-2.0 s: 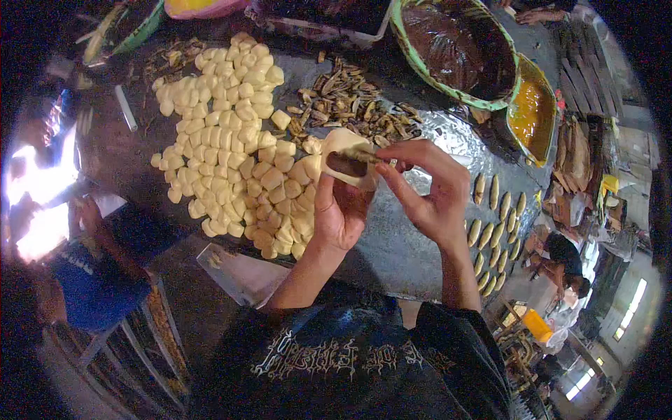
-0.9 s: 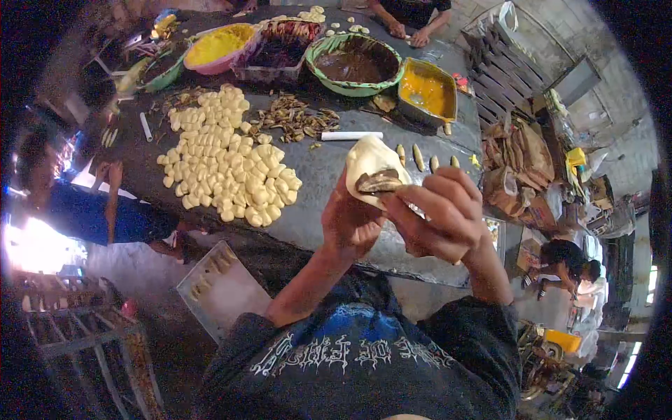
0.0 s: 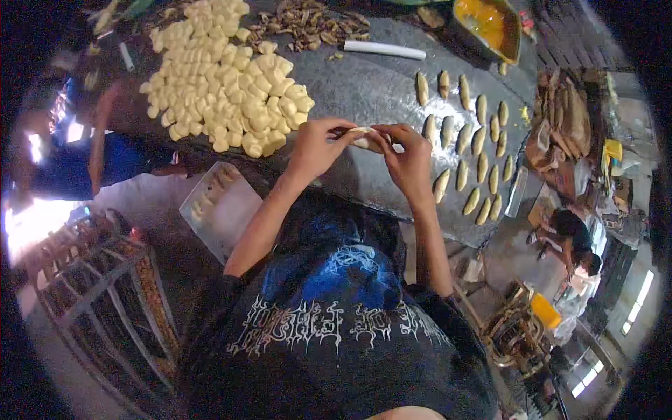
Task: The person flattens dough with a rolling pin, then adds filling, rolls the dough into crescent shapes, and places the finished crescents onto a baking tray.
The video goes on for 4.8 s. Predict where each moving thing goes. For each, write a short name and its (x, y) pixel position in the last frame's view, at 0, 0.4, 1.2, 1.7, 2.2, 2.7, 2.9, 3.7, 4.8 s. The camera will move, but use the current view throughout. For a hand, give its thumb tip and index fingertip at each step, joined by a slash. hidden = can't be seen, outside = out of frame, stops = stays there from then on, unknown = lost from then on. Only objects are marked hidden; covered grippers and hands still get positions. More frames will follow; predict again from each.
filled dough crescent: (364, 139) (362, 125) (360, 126) (360, 126) (360, 126) (360, 113) (360, 113) (370, 81) (500, 32)
white rolling pin: (384, 49) (384, 49) (352, 103) (368, 126) (379, 85) (373, 37) stops
left hand: (357, 132)/(355, 128) (355, 115)/(351, 111) (327, 115)/(315, 94) (350, 114)/(346, 92) (363, 30)/(351, 6) (350, 128)/(351, 117) (348, 122)/(349, 107) (365, 68)/(354, 44) (328, 132)/(322, 114)
right hand: (377, 136)/(378, 127) (374, 121)/(386, 117) (391, 120)/(383, 104) (380, 131)/(384, 109) (396, 51)/(420, 31) (369, 134)/(369, 120) (376, 123)/(380, 106) (378, 77)/(398, 61) (487, 37)/(493, 47)

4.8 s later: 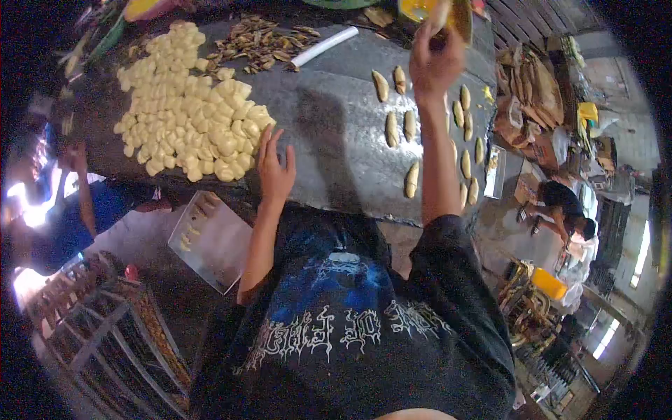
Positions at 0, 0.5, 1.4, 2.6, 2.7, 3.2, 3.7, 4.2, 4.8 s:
filled dough crescent: (439, 16) (359, 54) (257, 134) (248, 261) (245, 254) (249, 240) (251, 239) (250, 243) (251, 246)
filled dough crescent: (392, 129) (392, 129) (392, 129) (250, 258) (249, 250) (250, 237) (255, 236) stops
left hand: (290, 146)/(281, 130) (237, 114)/(242, 104) (262, 128)/(270, 130) (245, 261)/(243, 262) (243, 255)/(241, 255) (251, 242)/(247, 242) (253, 244)/(248, 243) (253, 248)/(248, 248) (302, 311)/(304, 309)
right hand: (425, 24)/(434, 33) (371, 65)/(385, 59) (356, 123)/(363, 113) (243, 258)/(248, 254) (244, 250)/(249, 245) (249, 240)/(247, 233) (254, 241)/(255, 238) (252, 240)/(253, 236) (296, 258)/(295, 251)

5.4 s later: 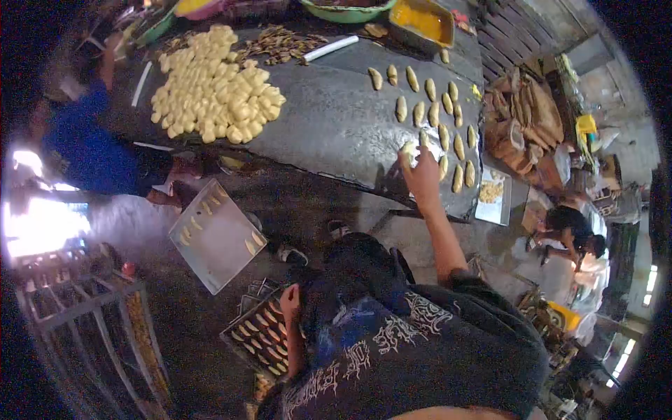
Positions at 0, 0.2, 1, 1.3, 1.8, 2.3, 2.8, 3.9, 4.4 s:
filled dough crescent: (407, 154) (405, 152) (273, 222) (224, 256) (224, 259) (231, 255) stops
filled dough crescent: (442, 168) (442, 168) (431, 161) (426, 158) (234, 256) (241, 250) stops
left hand: (297, 288)/(297, 284) (293, 280)/(292, 276) (275, 221)/(277, 219) (227, 255)/(226, 255) (227, 259)/(223, 258) (235, 258)/(230, 255) (231, 259)/(227, 256) (238, 256)/(234, 263) (235, 261)/(231, 263)
right hand: (405, 154)/(416, 151) (401, 159)/(412, 152) (439, 164)/(443, 168) (422, 150)/(425, 149) (227, 255)/(230, 248) (235, 252)/(237, 245) (239, 247)/(239, 243) (271, 240)/(271, 236) (238, 255)/(238, 248)

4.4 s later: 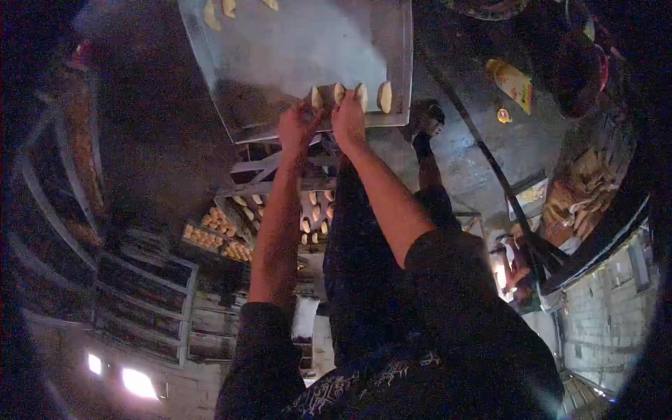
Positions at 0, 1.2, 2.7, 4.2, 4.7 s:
filled dough crescent: hidden hidden (595, 268) (279, 103) (276, 104)
filled dough crescent: hidden hidden (593, 268) (294, 101) (295, 99)
left hand: (325, 114)/(306, 106) (351, 112)/(335, 103) (592, 283)/(595, 273) (277, 118)/(271, 110) (278, 109)/(270, 110)
right hand: (337, 107)/(341, 90) (365, 110)/(379, 95) (593, 277)/(594, 268) (287, 110)/(297, 102) (289, 109)/(301, 105)

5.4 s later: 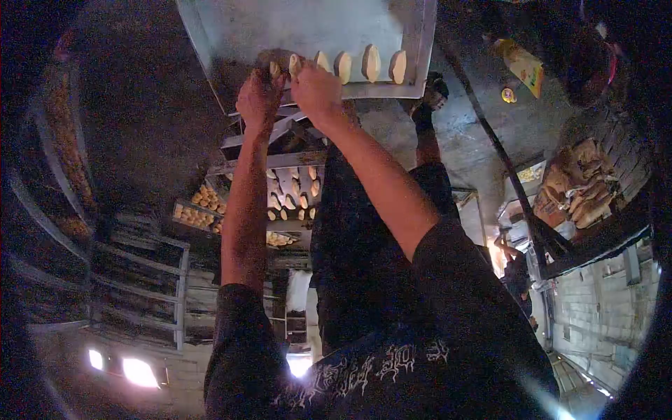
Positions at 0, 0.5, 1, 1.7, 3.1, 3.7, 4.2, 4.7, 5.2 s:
filled dough crescent: (275, 70) (274, 75) (274, 75) (274, 75) (273, 73) (270, 69) (245, 74) (238, 78) (237, 79)
filled dough crescent: (295, 66) (294, 71) (294, 71) (294, 71) (292, 72) (304, 59) (276, 68) (272, 72) (271, 71)
left hand: (282, 75)/(263, 77) (282, 91)/(264, 89) (302, 127)/(290, 120) (395, 177)/(385, 173) (278, 84)/(256, 76) (273, 81)/(263, 73) (247, 84)/(234, 80) (247, 91)/(227, 86) (242, 89)/(228, 82)
right hand: (293, 79)/(306, 72) (368, 96)/(375, 86) (400, 133)/(402, 117) (499, 161)/(504, 150) (280, 94)/(296, 81) (288, 78)/(302, 64) (263, 81)/(275, 71) (267, 90)/(280, 70) (260, 80)/(276, 65)

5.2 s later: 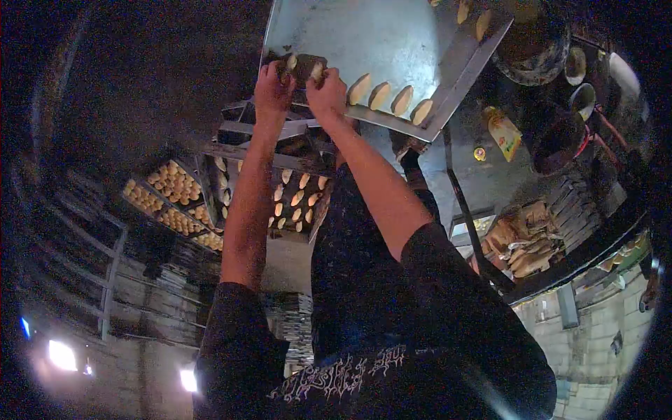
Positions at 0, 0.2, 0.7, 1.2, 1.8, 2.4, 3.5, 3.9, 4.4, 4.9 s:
filled dough crescent: (402, 100) (402, 100) (402, 100) (402, 100) (402, 100) (402, 100) (406, 99) (406, 100) (484, 213) (528, 339)
filled dough crescent: (359, 88) (359, 88) (359, 88) (348, 79) (341, 79) (349, 80) (356, 80) (355, 81) hidden hidden
left hand: (291, 76)/(281, 63) (289, 81)/(277, 68) (329, 85)/(317, 66) (327, 81)/(314, 70) (349, 85)/(339, 69) (350, 86)/(349, 70) (364, 98)/(357, 78) (379, 96)/(368, 87) (382, 130)/(385, 109) (540, 301)/(546, 298)
right hand: (309, 75)/(327, 68) (313, 76)/(330, 70) (359, 91)/(377, 89) (342, 88)/(355, 80) (357, 91)/(375, 84) (372, 88)/(386, 82) (397, 104)/(413, 100) (396, 109)/(416, 102) (497, 213)/(512, 209) (533, 330)/(536, 331)

